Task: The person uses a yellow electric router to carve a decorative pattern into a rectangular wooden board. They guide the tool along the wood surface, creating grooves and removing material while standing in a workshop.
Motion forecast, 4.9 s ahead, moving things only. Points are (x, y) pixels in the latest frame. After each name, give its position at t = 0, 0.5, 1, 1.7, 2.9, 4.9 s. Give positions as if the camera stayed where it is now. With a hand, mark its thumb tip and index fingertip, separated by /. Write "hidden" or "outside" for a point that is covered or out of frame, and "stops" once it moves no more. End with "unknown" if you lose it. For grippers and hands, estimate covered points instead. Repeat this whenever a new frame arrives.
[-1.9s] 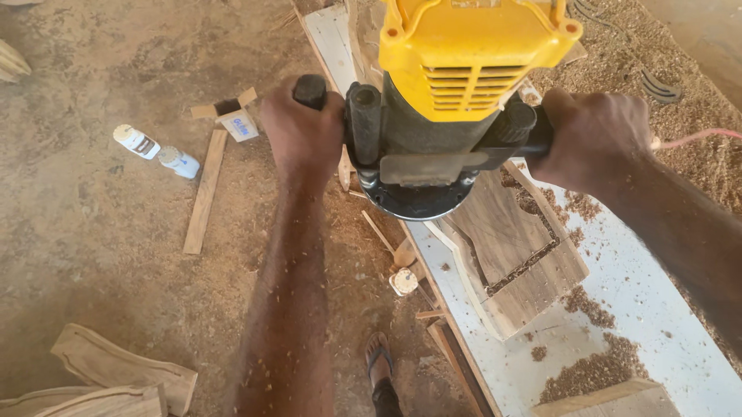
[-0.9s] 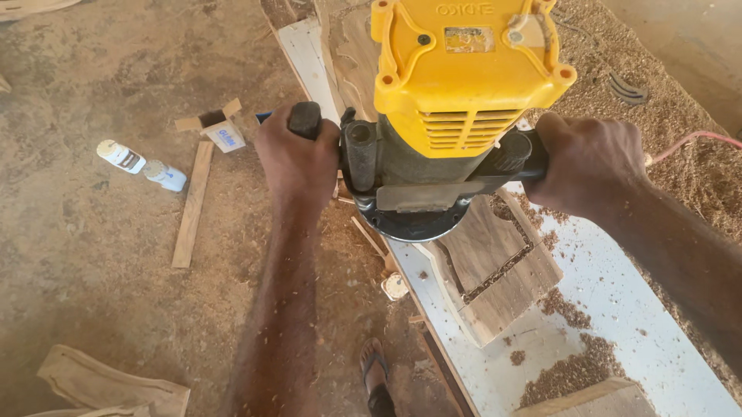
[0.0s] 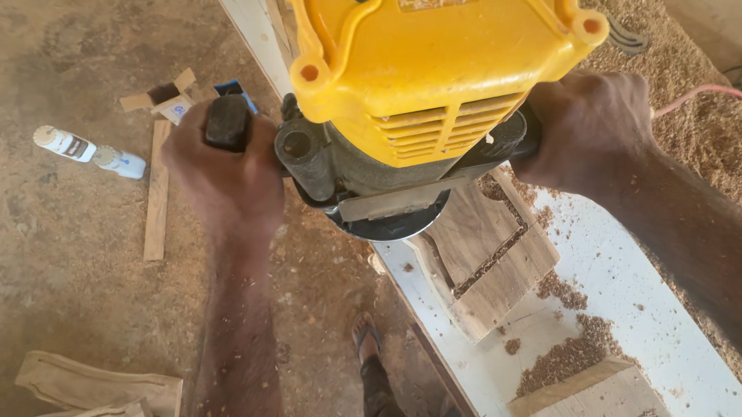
yellow and black electric router: (408, 125) (400, 133) (419, 122) (441, 120) (450, 150) (499, 175)
left hand: (257, 124)/(247, 145) (237, 131)/(230, 165) (249, 104)/(245, 123) (289, 73)/(258, 52) (276, 140)/(258, 135) (313, 169)/(307, 176)
right hand: (523, 120)/(540, 124) (507, 106)/(521, 96) (531, 111)/(532, 95) (546, 141)/(588, 157) (563, 136)/(569, 111) unknown

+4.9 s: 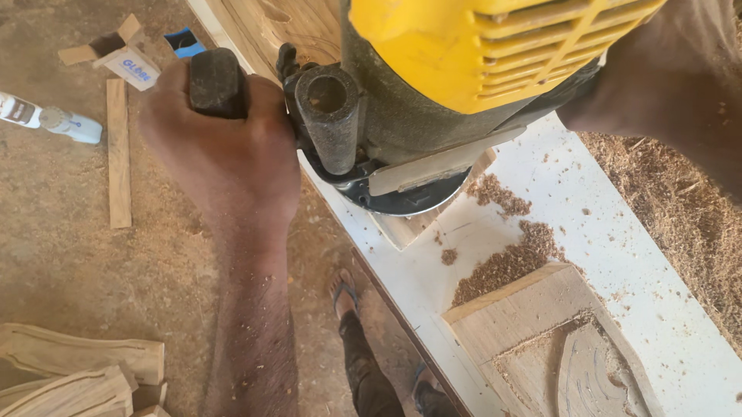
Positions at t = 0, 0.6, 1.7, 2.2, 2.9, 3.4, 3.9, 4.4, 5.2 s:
yellow and black electric router: (446, 90) (471, 93) (507, 89) (538, 83) (594, 53) (561, 46) (510, 52) (441, 40) (378, 17)
left hand: (243, 92)/(233, 98) (264, 88)/(262, 110) (296, 83)/(292, 100) (333, 73)/(317, 74) (405, 54)/(375, 56) (355, 52)/(333, 45) (299, 50)/(290, 53) (248, 41)/(240, 59) outside

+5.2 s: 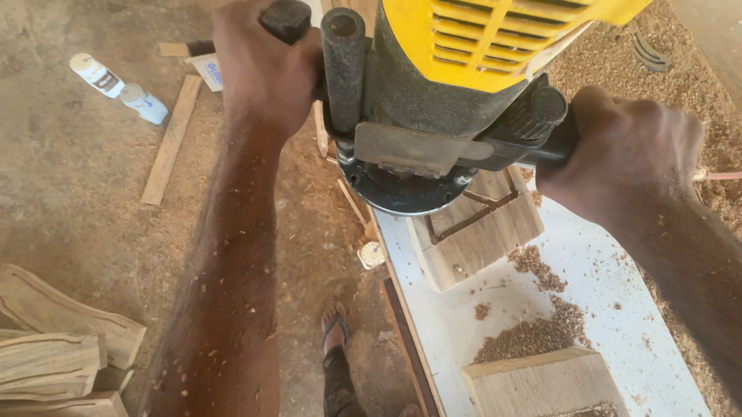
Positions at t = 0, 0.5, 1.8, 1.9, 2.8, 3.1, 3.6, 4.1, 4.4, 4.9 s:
yellow and black electric router: (454, 87) (436, 61) (521, 138) (541, 143) (519, 135) (544, 144) (579, 149) (571, 129) (589, 125) (575, 143)
left hand: (318, 37)/(294, 23) outside (356, 108)/(348, 115) (368, 114)/(359, 119) (366, 91)/(359, 90) (384, 102)/(373, 98) (412, 109)/(396, 111) (414, 92)/(398, 91) (432, 92)/(414, 86) (406, 105)/(392, 105)
right hand: (546, 130)/(586, 145) (545, 129)/(571, 125) (617, 166)/(629, 177) (628, 169)/(647, 181) (608, 174)/(628, 178) (643, 190)/(660, 208) (637, 174)/(648, 176) (643, 157)/(639, 135) (652, 172)/(656, 129) (657, 188)/(662, 173)

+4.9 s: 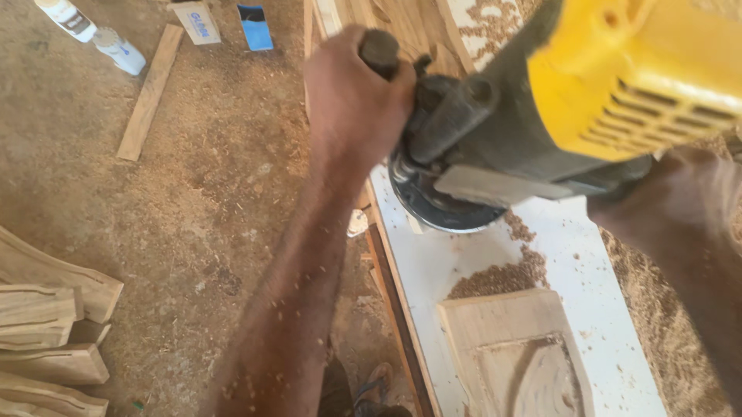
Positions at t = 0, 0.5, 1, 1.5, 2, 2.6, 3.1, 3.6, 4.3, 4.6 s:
yellow and black electric router: (554, 114) (531, 108) (526, 104) (517, 105) (492, 95) (480, 95) (462, 103) (460, 111) (504, 134) (456, 125)
left hand: (399, 64)/(386, 63) (381, 60)/(370, 50) (377, 61)/(366, 52) (363, 61)/(354, 55) (347, 49)/(340, 56) (342, 44)/(336, 53) (326, 55)/(313, 55) (324, 54)/(318, 61) (351, 70)/(343, 72) (323, 63)/(312, 72)
right hand: (622, 163)/(628, 149) (608, 141)/(596, 148) (591, 149)/(606, 160) (585, 144)/(591, 153) (568, 137)/(577, 144) (560, 139)/(576, 150) (549, 149)/(562, 154) (550, 156)/(561, 156) (576, 181)/(582, 182) (544, 162)/(564, 171)

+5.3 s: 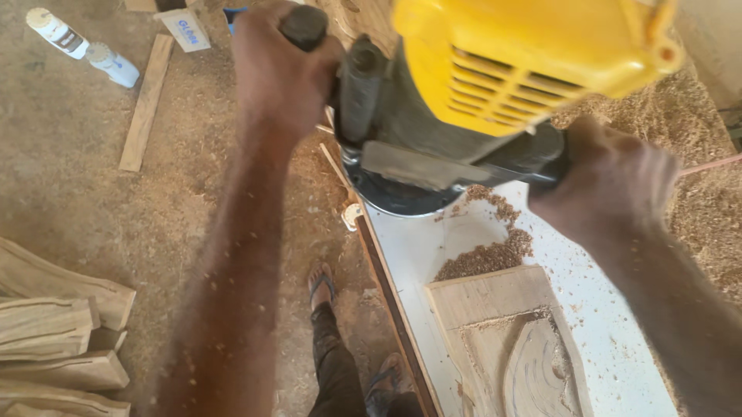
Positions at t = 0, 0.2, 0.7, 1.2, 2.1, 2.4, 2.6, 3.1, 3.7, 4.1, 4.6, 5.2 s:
yellow and black electric router: (470, 102) (455, 97) (478, 101) (480, 96) (478, 91) (482, 96) (484, 75) (497, 83) (496, 75) (494, 72) (482, 51) (455, 37)
left hand: (329, 43)/(317, 43) (327, 46)/(311, 32) (337, 40)/(317, 45) (337, 47)/(325, 44) (346, 38)/(326, 34) (343, 36)/(318, 18) (341, 27)/(322, 16) (350, 39)/(340, 35) (348, 33)/(339, 29) (350, 20)/(338, 23) (343, 6)/(328, 21) outside/(310, 4)
right hand: (550, 140)/(572, 159) (547, 146)/(567, 157) (564, 144)/(583, 160) (553, 145)/(578, 159) (560, 151)/(584, 169) (563, 153)/(585, 166) (561, 136)/(581, 153) (569, 139)/(579, 139) (566, 130)/(577, 133) (567, 121)/(587, 128) (557, 112)/(581, 116) (543, 97)/(568, 103)

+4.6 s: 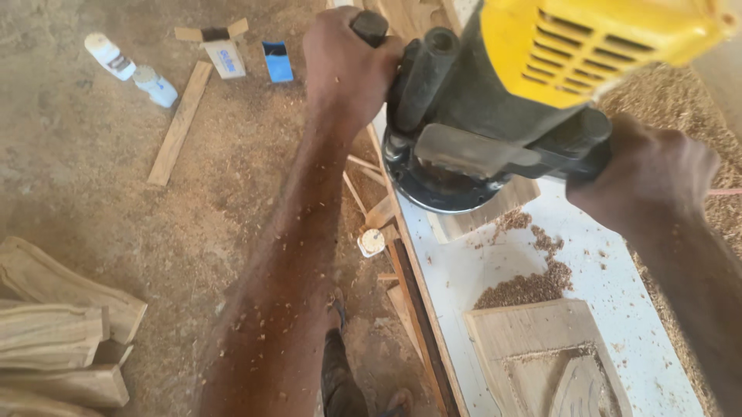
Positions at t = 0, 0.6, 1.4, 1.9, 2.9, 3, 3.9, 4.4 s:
yellow and black electric router: (516, 90) (490, 77) (539, 95) (516, 84) (438, 60) (438, 71) (471, 92) (416, 61)
left hand: (389, 45)/(375, 57) (371, 27)/(359, 41) (403, 48)/(391, 52) (385, 38)/(372, 51) (340, 1)/(339, 14) (344, 14)/(338, 29) (357, 39)/(351, 46) (329, 10)/(322, 16)
right hand: (585, 150)/(610, 156) (572, 136)/(597, 142) (607, 162)/(627, 152) (589, 152)/(612, 166) (527, 138)/(547, 128) (531, 150)/(550, 138) (553, 154)/(576, 163) (522, 147)/(540, 128)

